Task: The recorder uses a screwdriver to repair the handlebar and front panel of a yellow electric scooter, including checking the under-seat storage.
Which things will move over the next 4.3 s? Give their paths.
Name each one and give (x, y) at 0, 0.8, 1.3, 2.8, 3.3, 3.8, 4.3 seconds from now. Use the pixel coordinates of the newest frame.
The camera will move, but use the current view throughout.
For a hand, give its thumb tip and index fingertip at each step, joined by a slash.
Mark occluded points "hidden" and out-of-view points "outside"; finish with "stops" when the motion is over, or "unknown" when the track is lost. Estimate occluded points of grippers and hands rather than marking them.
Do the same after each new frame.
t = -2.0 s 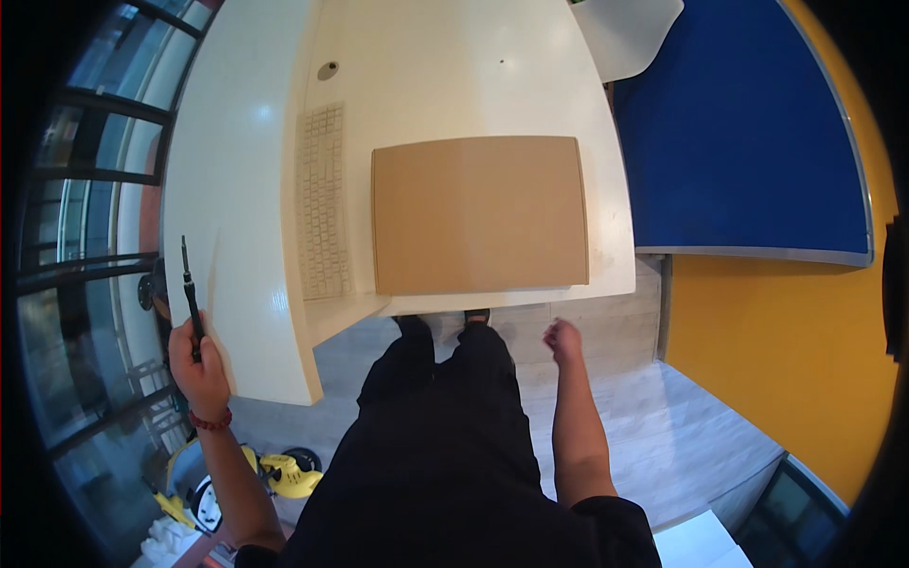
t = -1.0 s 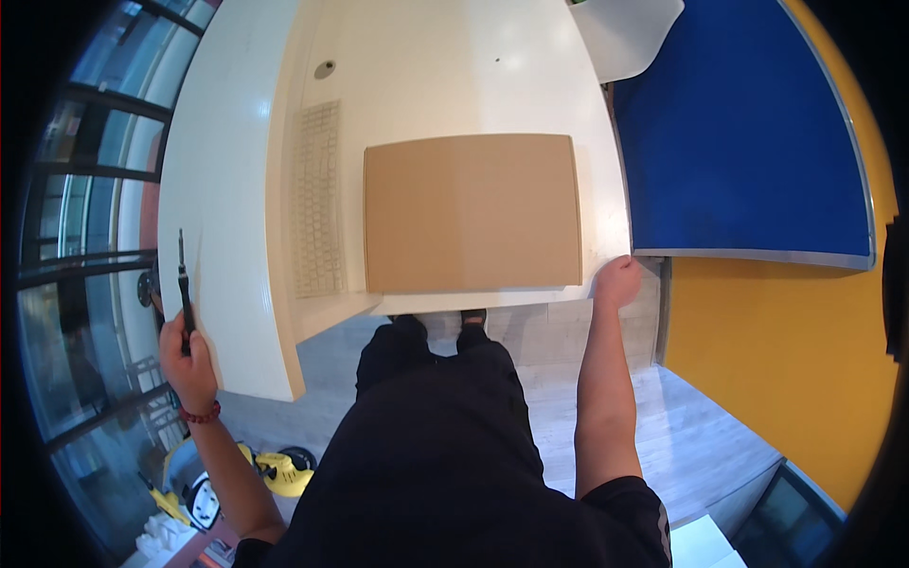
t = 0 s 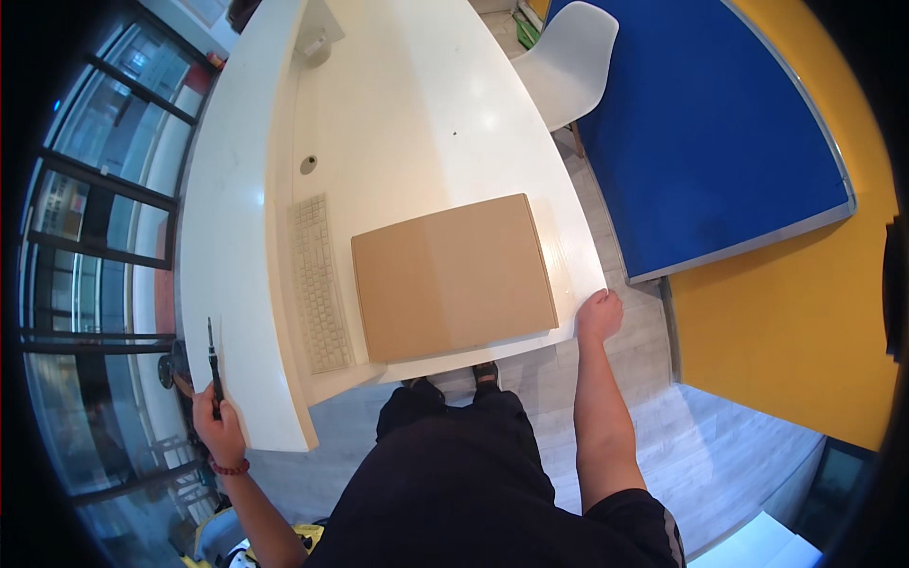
black screwdriver: (214, 366) (221, 361) (224, 360) (230, 362) (216, 353) (240, 467) (240, 481)
left hand: (219, 407)/(213, 385) (227, 401)/(220, 379) (228, 401)/(221, 378) (239, 397)/(230, 380) (234, 378)/(225, 366) (259, 487)/(248, 471) (264, 510)/(254, 496)
right hand: (605, 291)/(606, 294) (578, 228)/(579, 209) unknown

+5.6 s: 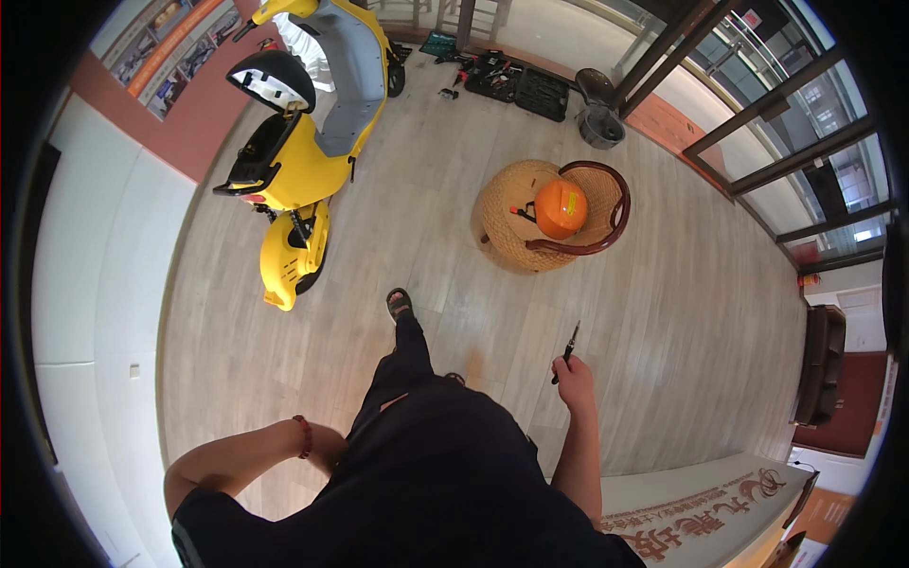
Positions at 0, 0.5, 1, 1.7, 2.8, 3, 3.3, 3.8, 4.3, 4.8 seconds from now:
black screwdriver: (567, 352) (530, 345) (542, 245) (514, 197) (515, 214) (516, 225) (533, 246) (533, 197) (515, 179) (510, 199)
left hand: (349, 478)/(349, 467) (310, 388)/(312, 380) (353, 324)/(351, 320) (377, 300)/(375, 296) (346, 332)/(347, 337) (339, 324)/(340, 331) (337, 302)/(339, 310) (362, 280)/(363, 291) (338, 205)/(335, 219) (271, 206)/(262, 217)
right hand: (558, 361)/(554, 371) (522, 352)/(521, 357) (538, 260)/(536, 264) (512, 214)/(518, 221) (510, 226)/(513, 238) (511, 238)/(512, 248) (523, 257)/(524, 266) (526, 209)/(528, 218) (509, 188)/(510, 198) (502, 202)/(504, 213)

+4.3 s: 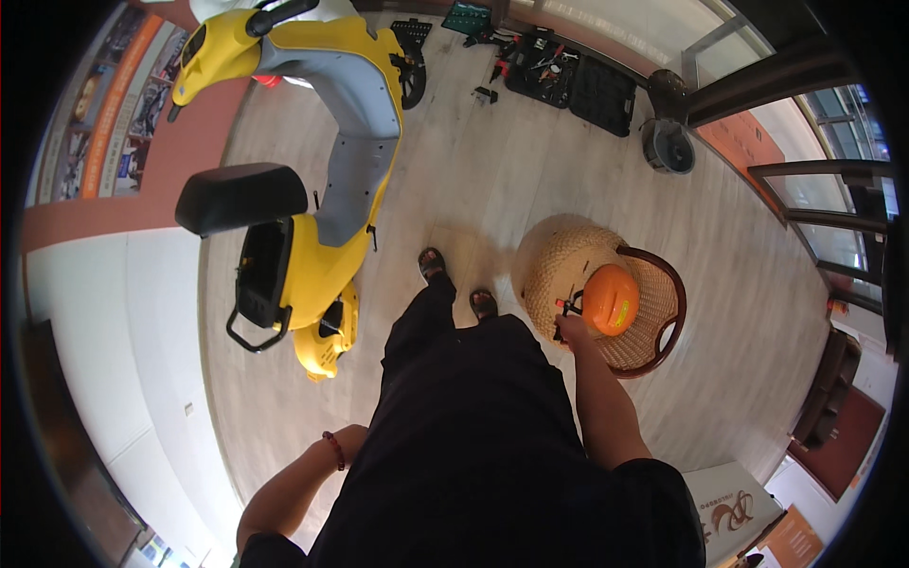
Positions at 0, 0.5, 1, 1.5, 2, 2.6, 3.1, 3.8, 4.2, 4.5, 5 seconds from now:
black screwdriver: (564, 315) (556, 309) (570, 291) (572, 283) (570, 252) hidden hidden hidden hidden hidden hidden
yellow scooter handlebar cover with display: (216, 55) (216, 55) (216, 55) (216, 55) (216, 55) (216, 55) (224, 48) (219, 51) (227, 54) (234, 54) (235, 65)
left hand: (382, 450)/(380, 448) (317, 447)/(310, 446) (351, 450)/(342, 451) (375, 454)/(374, 447) (395, 418)/(389, 407) (207, 99)/(203, 93) (225, 78)/(205, 48) (217, 77)/(192, 73) (201, 70)/(204, 89) (202, 70)/(210, 79) (200, 82)/(211, 80)
right hand: (556, 317)/(556, 326) (547, 309)/(547, 319) (563, 289)/(567, 299) (562, 305)/(567, 305) (545, 188)/(543, 195) (291, 27)/(304, 7) (296, 29)/(306, 12) (290, 30)/(302, 12) (237, 36)/(247, 10) (229, 17)/(240, 21) (214, 45)/(229, 33)

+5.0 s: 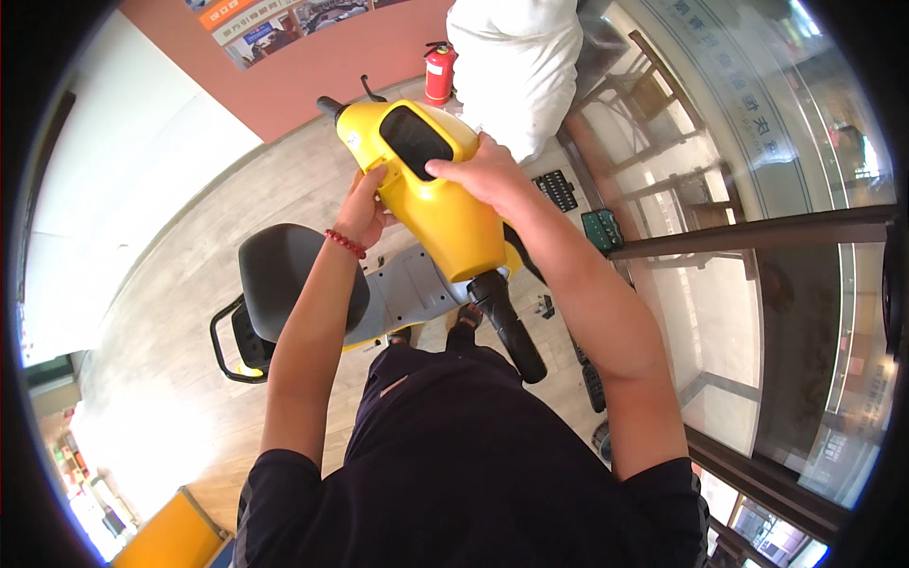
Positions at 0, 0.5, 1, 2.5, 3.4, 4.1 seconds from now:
yellow scooter handlebar cover with display: (426, 173) (426, 175) (441, 171) (457, 174) (433, 173) (424, 180)
left hand: (381, 166)/(392, 163) (383, 170)/(392, 166) (400, 168)/(399, 166) (378, 119)/(362, 127) (395, 169)/(377, 155) (392, 173)/(377, 162)
right hand: (435, 167)/(461, 147) (434, 146)/(462, 148) (448, 137)/(459, 149) (451, 138)/(461, 148) (440, 138)/(465, 154) (456, 145)/(476, 147)

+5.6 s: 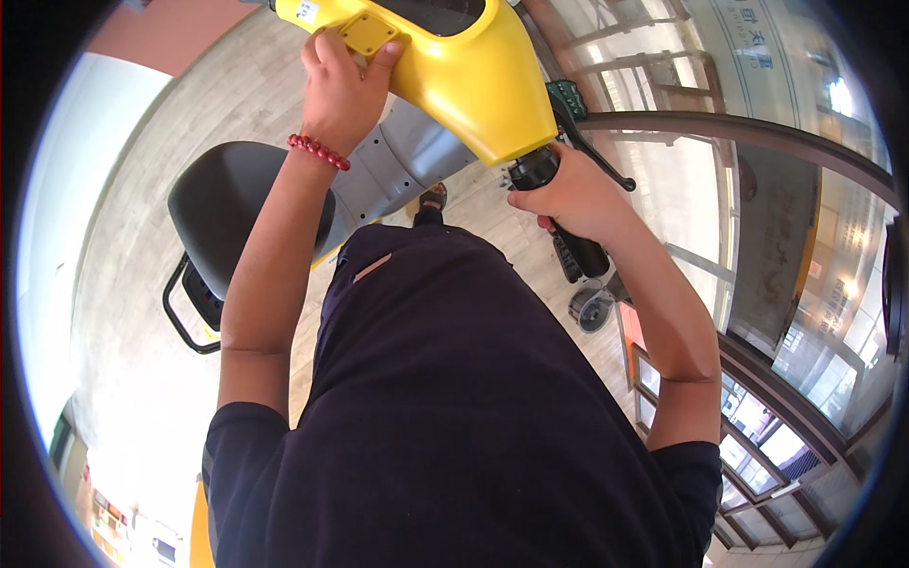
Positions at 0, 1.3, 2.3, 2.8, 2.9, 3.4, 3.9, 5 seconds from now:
yellow scooter handlebar cover with display: (433, 50) (434, 46) (440, 31) (431, 27) stops
left hand: (399, 49)/(342, 42) (404, 49)/(345, 41) (394, 83)/(344, 52) (417, 90)/(370, 53) (417, 88)/(370, 51) (420, 86)/(370, 50) (423, 88)/(371, 52) (343, 177)/(342, 160)
right hand: (517, 201)/(536, 177) (498, 118)/(539, 100) (493, 148)/(544, 92) (510, 151)/(559, 83) (503, 155)/(555, 79) (516, 143)/(571, 70) (514, 149)/(560, 91) (510, 142)/(553, 88)

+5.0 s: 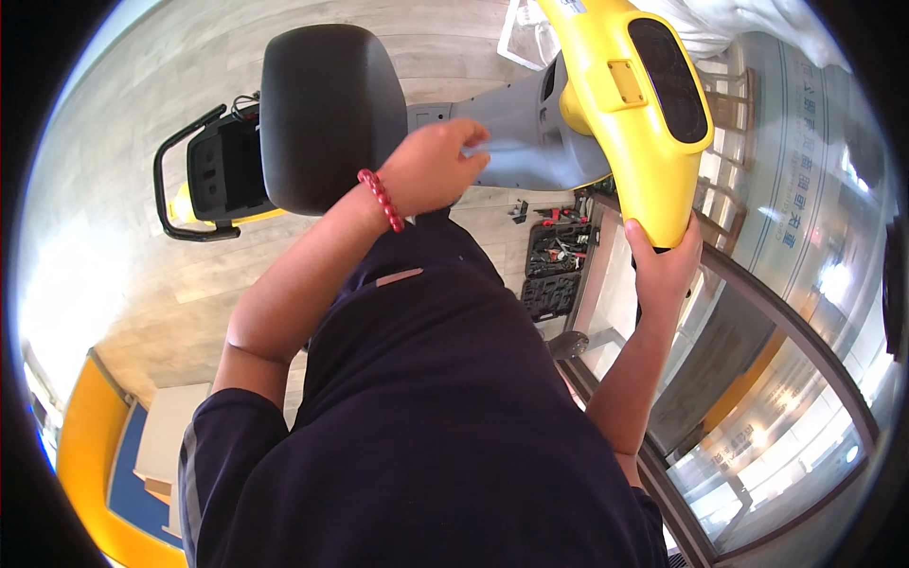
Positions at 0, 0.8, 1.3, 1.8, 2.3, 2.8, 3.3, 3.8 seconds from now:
yellow scooter handlebar cover with display: (645, 99) (641, 121) stops
left hand: (479, 155)/(479, 136) (556, 182)/(549, 171) (579, 147)/(578, 148) (540, 134)/(549, 134) (542, 148)/(547, 146) (544, 160)/(537, 153) (555, 153)/(546, 153) (547, 152)/(536, 157)
right hand: (632, 225)/(679, 207) (586, 340)/(594, 332) (598, 247)/(625, 232) (574, 162)/(619, 127) (579, 159)/(610, 115) (593, 123)/(597, 108) (595, 106)/(591, 111) (606, 112)/(602, 117)

